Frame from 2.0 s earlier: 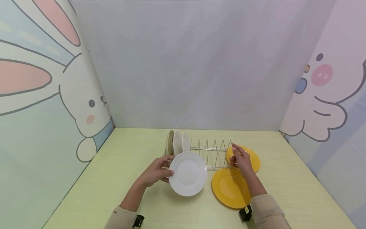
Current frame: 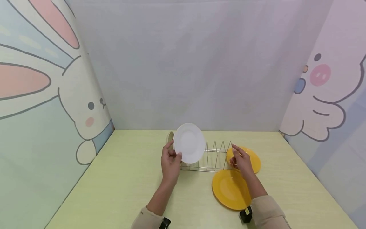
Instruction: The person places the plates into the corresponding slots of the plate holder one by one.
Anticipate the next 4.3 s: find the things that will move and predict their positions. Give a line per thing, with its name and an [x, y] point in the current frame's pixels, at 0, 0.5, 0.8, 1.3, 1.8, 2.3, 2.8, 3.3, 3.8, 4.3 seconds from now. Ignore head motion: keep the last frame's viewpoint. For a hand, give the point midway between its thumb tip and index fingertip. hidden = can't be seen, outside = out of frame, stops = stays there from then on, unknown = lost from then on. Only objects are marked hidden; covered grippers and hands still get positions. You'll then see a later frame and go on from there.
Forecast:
white plate: [189, 143] [185, 138] [187, 141] [193, 147] [194, 150] stops
left hand: [176, 148] [176, 145] [180, 148] [188, 152] [190, 153] [192, 153] [193, 154] [187, 157] [179, 159] [162, 158]
right hand: [234, 148] [235, 148] [234, 148] [234, 148] [234, 148] [234, 148] [234, 147] [235, 153] [235, 165] [230, 176]

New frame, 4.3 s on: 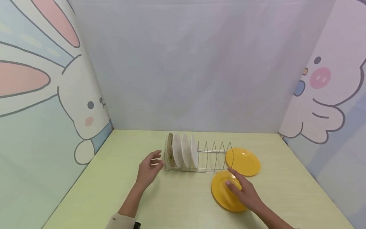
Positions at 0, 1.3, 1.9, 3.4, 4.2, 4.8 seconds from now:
yellow plate: [228, 191] [232, 187] [223, 181] [223, 161] [213, 145] [206, 145]
left hand: [162, 158] [164, 151] stops
right hand: [229, 178] [217, 198] [223, 189] [234, 159] [223, 144] [212, 147]

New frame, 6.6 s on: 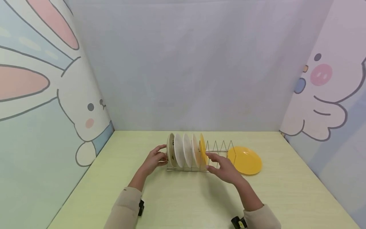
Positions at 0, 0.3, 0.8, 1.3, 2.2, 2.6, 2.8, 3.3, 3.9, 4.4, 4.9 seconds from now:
yellow plate: [245, 160] [245, 160] [245, 160] [245, 160] [245, 160] [245, 158] [246, 158] [251, 160] [261, 158] [258, 158] [248, 151]
right hand: [207, 162] [213, 168] [228, 166] [246, 163] [241, 169] [242, 171] [243, 172] [254, 169] [268, 161] [268, 163] [257, 159]

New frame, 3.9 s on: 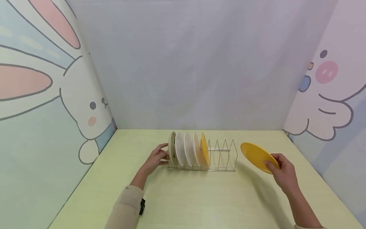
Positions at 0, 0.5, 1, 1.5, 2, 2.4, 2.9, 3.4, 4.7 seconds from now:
yellow plate: [259, 158] [256, 158] [246, 151] [228, 143] [215, 141] [212, 146] [211, 149] [205, 158] [205, 158]
wire plate rack: [204, 161] [204, 161] [204, 161] [204, 161] [204, 161] [204, 161] [204, 161] [204, 161] [206, 171]
left hand: [168, 149] [167, 150] [167, 149] [167, 150] [167, 149] [167, 149] [167, 150] [167, 158] [159, 142]
right hand: [270, 161] [269, 163] [259, 159] [239, 150] [222, 151] [216, 154] [214, 156] [236, 156] [238, 176]

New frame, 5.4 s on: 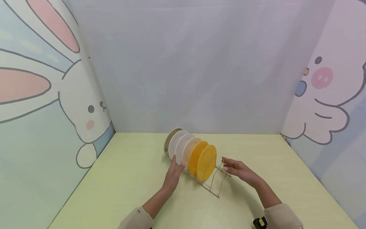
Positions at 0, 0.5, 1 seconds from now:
wire plate rack: [204, 174] [202, 180] [201, 182]
left hand: [178, 161] [179, 153] [177, 152]
right hand: [225, 165] [220, 183] [224, 171]

